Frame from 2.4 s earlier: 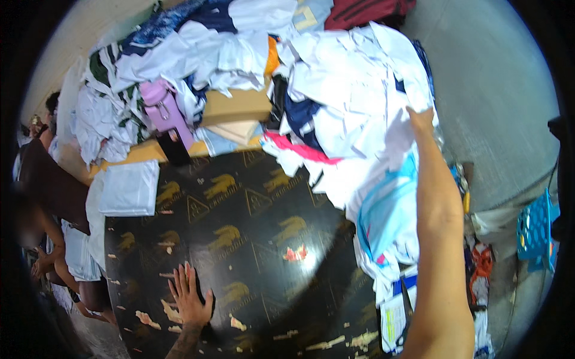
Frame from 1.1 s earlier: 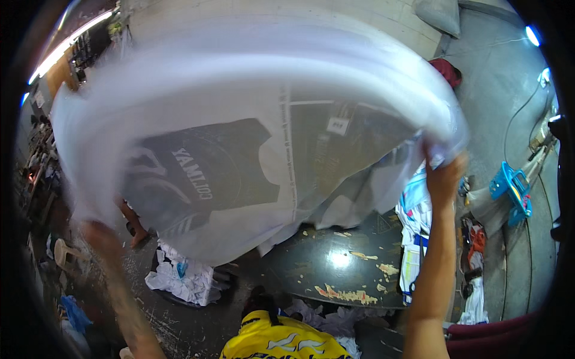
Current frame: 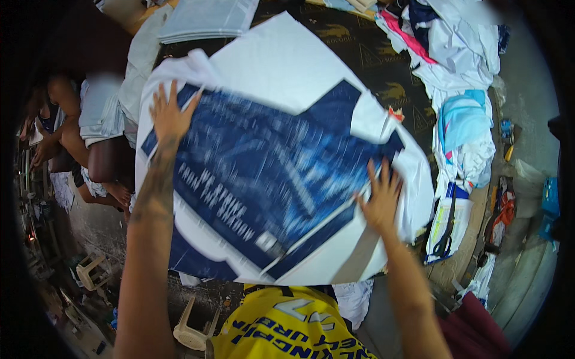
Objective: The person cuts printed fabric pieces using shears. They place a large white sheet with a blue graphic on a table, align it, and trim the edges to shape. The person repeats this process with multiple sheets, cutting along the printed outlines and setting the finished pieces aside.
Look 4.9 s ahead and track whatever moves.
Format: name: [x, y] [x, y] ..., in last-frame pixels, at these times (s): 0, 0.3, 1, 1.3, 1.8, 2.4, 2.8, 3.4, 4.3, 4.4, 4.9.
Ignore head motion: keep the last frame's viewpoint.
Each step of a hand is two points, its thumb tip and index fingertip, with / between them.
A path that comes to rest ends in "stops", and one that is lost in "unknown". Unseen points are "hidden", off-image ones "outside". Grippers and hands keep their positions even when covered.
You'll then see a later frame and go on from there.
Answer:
white fabric with blue wolf jersey front print: [274, 171] [310, 118] [316, 126] [324, 135] [317, 134] [311, 127] [306, 122] [316, 123] [305, 116] [305, 116] [365, 167]
white fabric with blue COLIMAY 30 jersey back print: [193, 256] [207, 242] [218, 267] [231, 268] [227, 249] [210, 232] [205, 230] [215, 240] [190, 226] [202, 240] [206, 239]
large shears with dark green handles: [447, 232] [447, 232] [432, 252] [367, 274] [360, 268] [324, 239] [292, 214] [247, 176] [202, 142] [290, 153] [447, 220]
left hand: [198, 99]/[175, 81] [209, 115]/[183, 93] [337, 277]/[336, 273] [340, 282]/[339, 277] [341, 283]/[342, 279] [343, 291]/[343, 284] [342, 286]/[343, 281] [348, 281]/[350, 285] [248, 239]/[241, 223] [240, 228]/[232, 219] [293, 250]/[299, 238]
right hand: [352, 192]/[371, 160] [411, 194]/[434, 177] [423, 271]/[422, 263] [376, 301]/[374, 283] [365, 294]/[375, 287] [331, 273]/[348, 262] [300, 252]/[326, 248] [244, 211]/[279, 213] [204, 164]/[232, 166] [294, 196]/[318, 199] [436, 235]/[442, 233]

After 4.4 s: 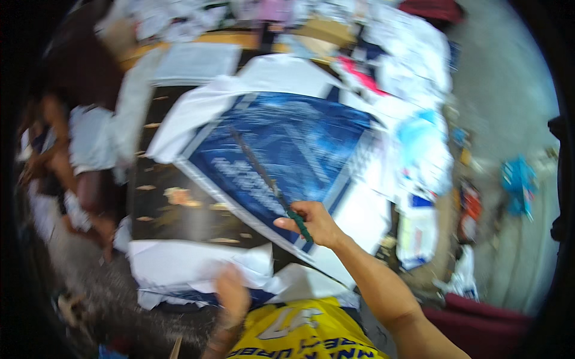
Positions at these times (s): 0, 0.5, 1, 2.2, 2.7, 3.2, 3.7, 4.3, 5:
white fabric with blue wolf jersey front print: [283, 162] [336, 197] [315, 260] [360, 107] [345, 97] [358, 78] stops
white fabric with blue COLIMAY 30 jersey back print: [199, 271] [204, 270] hidden [268, 245] [253, 235] [254, 230] [277, 206] [264, 197] [280, 226]
large shears with dark green handles: [274, 190] [420, 232] [415, 230] stops
left hand: [232, 260]/[224, 252] [281, 277]/[285, 266] [290, 271]/[268, 259] [187, 239]/[164, 225] [179, 177]/[160, 159] [178, 183]/[161, 162] [173, 158]/[162, 148] [190, 291]/[198, 279] [135, 171]/[135, 173]
right hand: [281, 225]/[299, 227] [410, 247]/[416, 244] [366, 274]/[377, 253] [362, 283]/[379, 267] [346, 155]/[361, 147] [355, 184]/[367, 161] [376, 190]/[385, 180] [353, 290]/[355, 285] [423, 206]/[420, 208]

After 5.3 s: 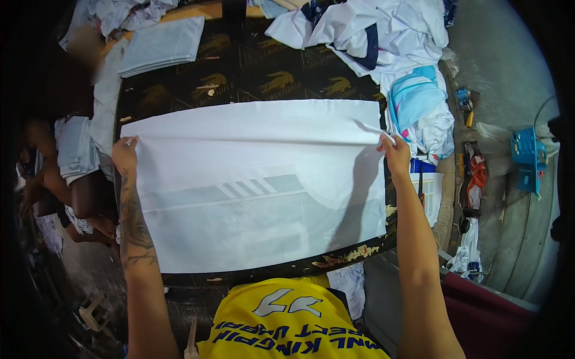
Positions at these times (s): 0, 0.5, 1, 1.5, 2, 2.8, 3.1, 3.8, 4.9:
white fabric with blue wolf jersey front print: [337, 31] [337, 31] [337, 31] [337, 31] [337, 31] [330, 23] outside outside [338, 348]
white fabric with blue COLIMAY 30 jersey back print: [261, 184] [263, 179] [260, 172] [254, 176] [246, 187] [256, 182] stops
left hand: [135, 137]/[130, 138] [136, 134]/[125, 130] [266, 191]/[261, 172] [179, 252]/[156, 248] [161, 181]/[152, 168] [139, 180]/[136, 175] [180, 175]/[172, 162] [325, 280]/[322, 279] [229, 282]/[214, 277]
right hand: [382, 135]/[383, 145] [368, 116]/[372, 121] [362, 228]/[370, 228] [376, 228]/[378, 232] [339, 161]/[335, 143] [354, 31]/[361, 14] outside unknown

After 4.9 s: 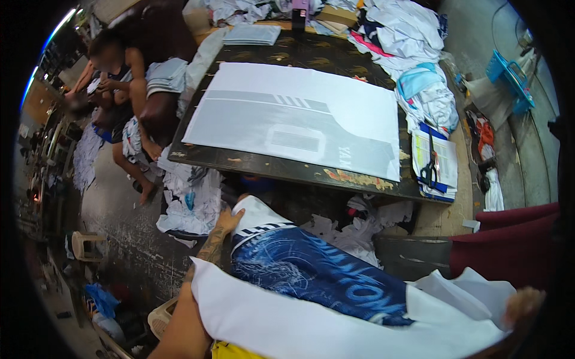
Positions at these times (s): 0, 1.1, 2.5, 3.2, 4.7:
white fabric with blue wolf jersey front print: [332, 283] [295, 183] [279, 144] [287, 166] [299, 133]
left hand: [241, 212]/[228, 209] [159, 164]/[160, 163] [197, 169]/[191, 161] [228, 203]/[240, 195] [234, 69]/[230, 71]

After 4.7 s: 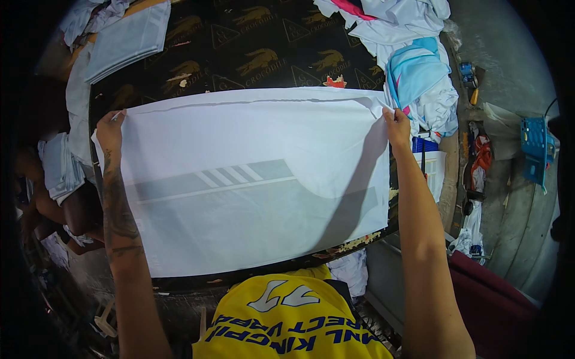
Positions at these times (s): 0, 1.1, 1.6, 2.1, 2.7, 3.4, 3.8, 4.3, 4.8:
white fabric with blue wolf jersey front print: [256, 184] [281, 182] [229, 194] [235, 196] [242, 202] [312, 186] [324, 178] [306, 186] [313, 194]
left hand: [124, 109]/[120, 110] [353, 159]/[355, 134] [136, 258]/[133, 260] [136, 251]/[131, 253] [141, 259]/[128, 259] [356, 152]/[366, 145] [360, 146]/[368, 137] [264, 256]/[266, 251] [276, 256]/[277, 247]
right hand: [383, 109]/[388, 118] [369, 220]/[373, 222] [385, 207]/[390, 211] [397, 211]/[399, 214] [396, 212]/[399, 215] [369, 244]/[371, 239] [375, 228]/[379, 233] [379, 216]/[381, 223] [381, 218]/[384, 221]

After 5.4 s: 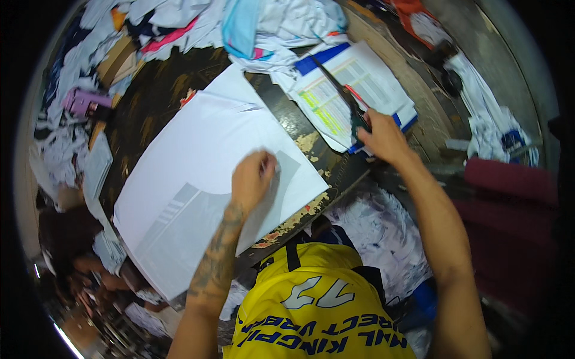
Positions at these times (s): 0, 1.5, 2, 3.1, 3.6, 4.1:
white fabric with blue wolf jersey front print: [211, 184] [224, 181] [227, 178] [206, 187] [202, 187] [205, 198]
large shears with dark green handles: [350, 106] [302, 222] [280, 218] [323, 180] [321, 178] [311, 130]
left hand: [275, 167]/[272, 166] [271, 216]/[276, 211] [259, 213]/[273, 209] [293, 208]/[295, 191] [294, 200]/[294, 182] [324, 187]/[304, 173]
right hand: [358, 131]/[368, 122] [282, 264]/[294, 264] [249, 241]/[259, 250] [341, 217]/[353, 211] [341, 213]/[363, 216] [351, 124]/[351, 108]

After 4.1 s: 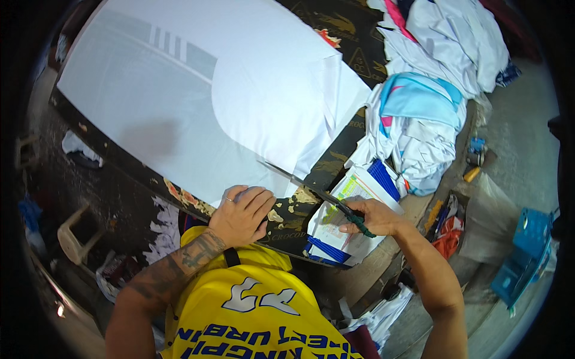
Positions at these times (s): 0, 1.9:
white fabric with blue wolf jersey front print: [207, 94] [179, 72]
large shears with dark green handles: [322, 196] [221, 169]
left hand: [264, 223]/[271, 198] [177, 203]/[186, 196]
right hand: [339, 232]/[348, 222] [198, 210]/[226, 222]

